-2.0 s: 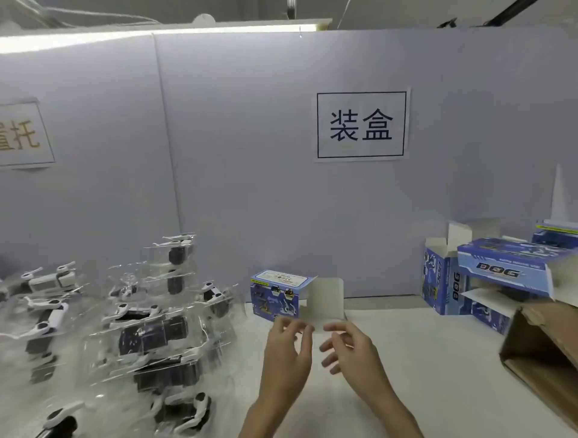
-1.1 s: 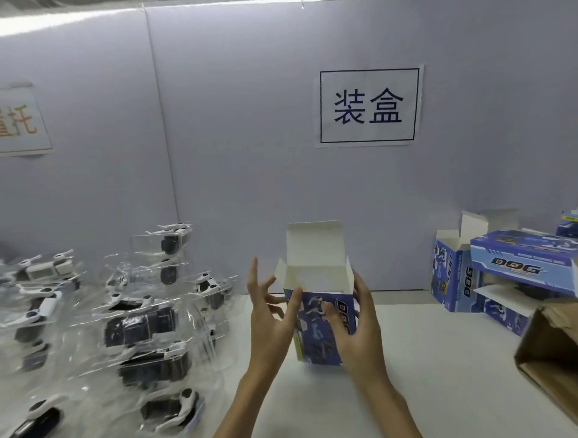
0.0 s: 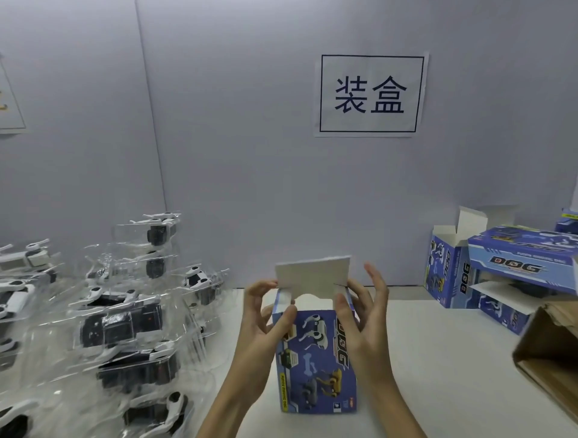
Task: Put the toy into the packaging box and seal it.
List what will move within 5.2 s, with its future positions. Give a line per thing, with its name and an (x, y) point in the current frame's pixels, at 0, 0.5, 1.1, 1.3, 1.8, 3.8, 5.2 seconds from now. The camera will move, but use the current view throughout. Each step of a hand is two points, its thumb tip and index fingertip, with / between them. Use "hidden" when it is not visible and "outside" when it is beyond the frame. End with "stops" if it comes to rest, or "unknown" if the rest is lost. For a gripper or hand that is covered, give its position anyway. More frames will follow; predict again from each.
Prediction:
blue DOG packaging box: (316, 357) (315, 353) (307, 355) (305, 355) (306, 360) (287, 324) (272, 294)
robot dog toy in clear tray: (121, 324) (121, 324) (121, 324) (121, 324) (121, 324) (272, 262) (325, 315)
left hand: (295, 303)/(279, 283) (282, 303)/(296, 292) (295, 312)/(282, 295) (289, 311)/(280, 283) (291, 315)/(282, 283) (287, 349)/(292, 318) (276, 286)/(274, 290)
right hand: (338, 298)/(357, 268) (333, 304)/(331, 289) (333, 305)/(342, 298) (329, 313)/(339, 293) (327, 309)/(323, 286) (275, 285)/(293, 270) (334, 333)/(351, 323)

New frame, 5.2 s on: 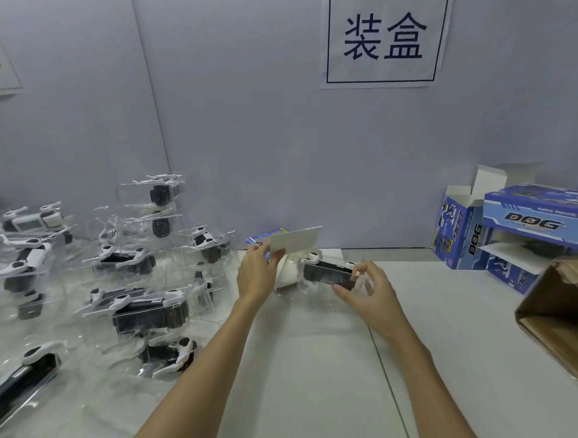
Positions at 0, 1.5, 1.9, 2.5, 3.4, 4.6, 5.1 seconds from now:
blue DOG packaging box: (275, 253) (278, 263) (294, 267) (303, 261) (313, 299) (328, 262) (305, 277)
robot dog toy in clear tray: (328, 273) (330, 286) (324, 288) (318, 251) (307, 255) hidden hidden
left hand: (280, 245)/(278, 250) (276, 292)/(288, 274) (304, 303)/(310, 273) (316, 270)/(288, 232) (300, 256)/(298, 239) (342, 294)/(295, 237) (339, 312)/(311, 242)
right hand: (336, 289)/(353, 280) (307, 294)/(341, 264) (343, 285)/(369, 266) (356, 250)/(352, 227) (331, 256)/(322, 253) (342, 250)/(360, 250) (335, 258)/(346, 235)

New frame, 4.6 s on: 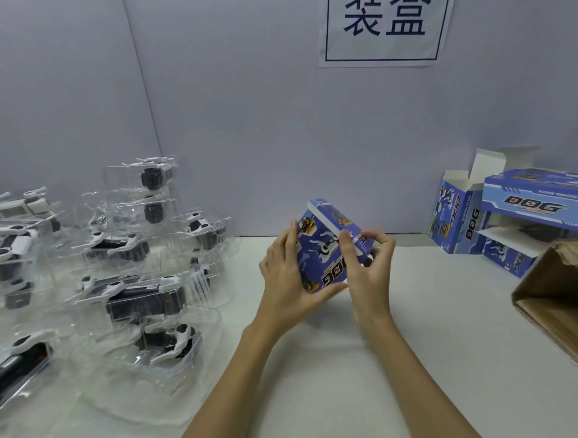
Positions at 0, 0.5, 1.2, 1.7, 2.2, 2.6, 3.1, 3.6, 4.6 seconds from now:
blue DOG packaging box: (329, 246) (304, 262) (302, 262) (297, 256) (297, 255) (295, 255) (296, 254) (292, 255) (300, 252)
left hand: (343, 278)/(294, 221) (340, 297)/(311, 226) (339, 290)/(310, 222) (336, 282)/(312, 218) (333, 282)/(315, 222) (335, 281)/(317, 234) (329, 283)/(315, 238) (323, 284)/(313, 246) (322, 286)/(264, 234)
right hand: (344, 232)/(361, 233) (336, 242)/(348, 218) (326, 248)/(324, 216) (328, 250)/(324, 220) (324, 249)/(322, 217) (329, 246)/(321, 219) (326, 252)/(326, 223) (321, 252)/(319, 221) (339, 250)/(348, 226)

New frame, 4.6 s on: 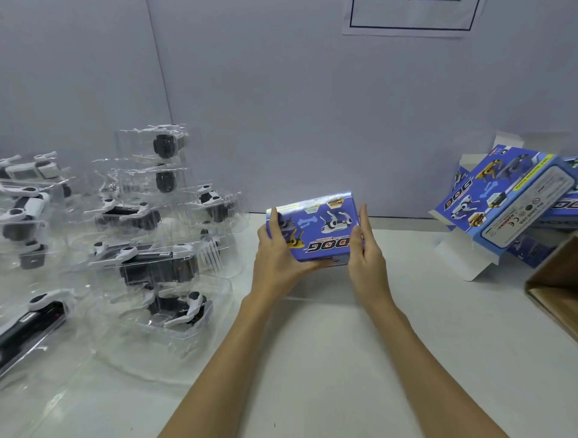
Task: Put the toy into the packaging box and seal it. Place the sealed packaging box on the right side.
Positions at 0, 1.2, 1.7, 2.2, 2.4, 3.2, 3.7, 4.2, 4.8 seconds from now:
blue DOG packaging box: (312, 228) (327, 214) (325, 229) (314, 221) (315, 226) outside hidden hidden hidden
robot dog toy in clear tray: hidden (328, 212) (326, 226) (315, 217) (317, 222) hidden hidden hidden hidden
blue DOG packaging box: (504, 199) (504, 199) (504, 199) (504, 199) (504, 199) (515, 191) (480, 197) (321, 221) (339, 229)
left hand: (334, 263)/(276, 208) (291, 217)/(298, 216) (290, 217)/(289, 212) (282, 217)/(274, 222) (300, 225)/(296, 213) (277, 222)/(300, 234) (296, 229)/(307, 233) (295, 228)/(286, 228) (285, 213)/(305, 211)
right hand: (353, 228)/(364, 204) (381, 217)/(369, 222) (358, 222)/(371, 212) (351, 221)/(361, 215) (337, 236)/(348, 226) (460, 212)/(526, 218) (453, 217)/(485, 226) (368, 212)/(344, 208) (377, 216)/(365, 206)

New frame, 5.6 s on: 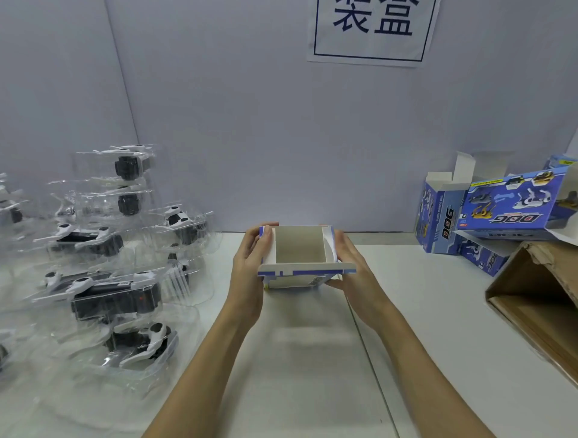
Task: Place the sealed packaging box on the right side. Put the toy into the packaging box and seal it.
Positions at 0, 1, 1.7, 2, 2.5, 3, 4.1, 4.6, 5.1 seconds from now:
blue DOG packaging box: (303, 257) (307, 262) (301, 268) (301, 266) (304, 275) (300, 275) hidden hidden (306, 279)
robot dog toy in clear tray: (116, 299) (116, 299) (116, 299) (116, 299) (116, 299) (116, 299) (116, 299) (117, 292) (228, 190)
left hand: (271, 228)/(278, 228) (287, 226)/(289, 219) (314, 251)/(264, 214) (318, 257)/(283, 214) (297, 244)/(286, 212) (300, 248)/(289, 214) unknown
right hand: (334, 231)/(317, 225) (333, 232)/(340, 212) (327, 232)/(339, 207) (302, 244)/(358, 203) (351, 229)/(339, 230) (357, 233)/(338, 226) (145, 252)/(174, 274) (141, 275)/(160, 267) (257, 189)/(263, 189)

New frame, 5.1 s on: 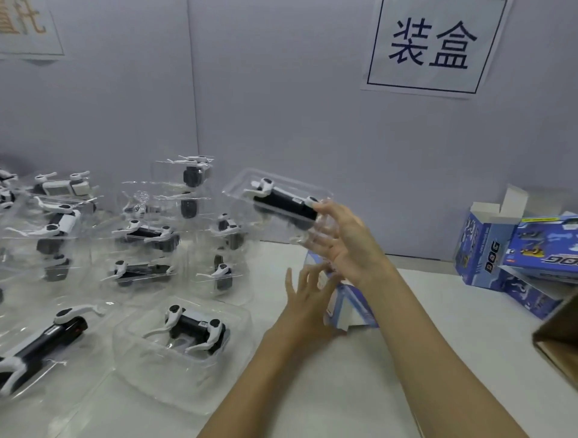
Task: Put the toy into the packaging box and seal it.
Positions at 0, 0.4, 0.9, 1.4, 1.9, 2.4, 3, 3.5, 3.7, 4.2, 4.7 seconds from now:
blue DOG packaging box: (341, 296) (327, 274) (299, 256) (299, 251) (310, 252) (317, 256) (354, 263) (353, 301) (351, 304) (351, 302) (348, 290)
robot dog toy in clear tray: (283, 205) (361, 236) (356, 294) (355, 282) (366, 270) (370, 275) (348, 265) (352, 253) (350, 258) (354, 259) hidden
left hand: (347, 332)/(339, 275) (320, 299)/(315, 265) (288, 256)/(293, 254) (297, 265)/(287, 248) (307, 282)/(290, 249) (319, 289)/(304, 253) (318, 264)/(333, 242) (346, 253)/(325, 221) (347, 253)/(347, 241) (334, 242)/(322, 224) (333, 248)/(314, 235)
right hand: (311, 208)/(312, 206) (387, 240)/(379, 237) (387, 285)/(356, 266) (385, 279)/(371, 257) (388, 269)/(403, 253) (373, 270)/(399, 260) (369, 264)/(397, 249) (396, 253)/(393, 253) (401, 253)/(389, 248) (388, 257)/(401, 232) (376, 253)/(383, 253)

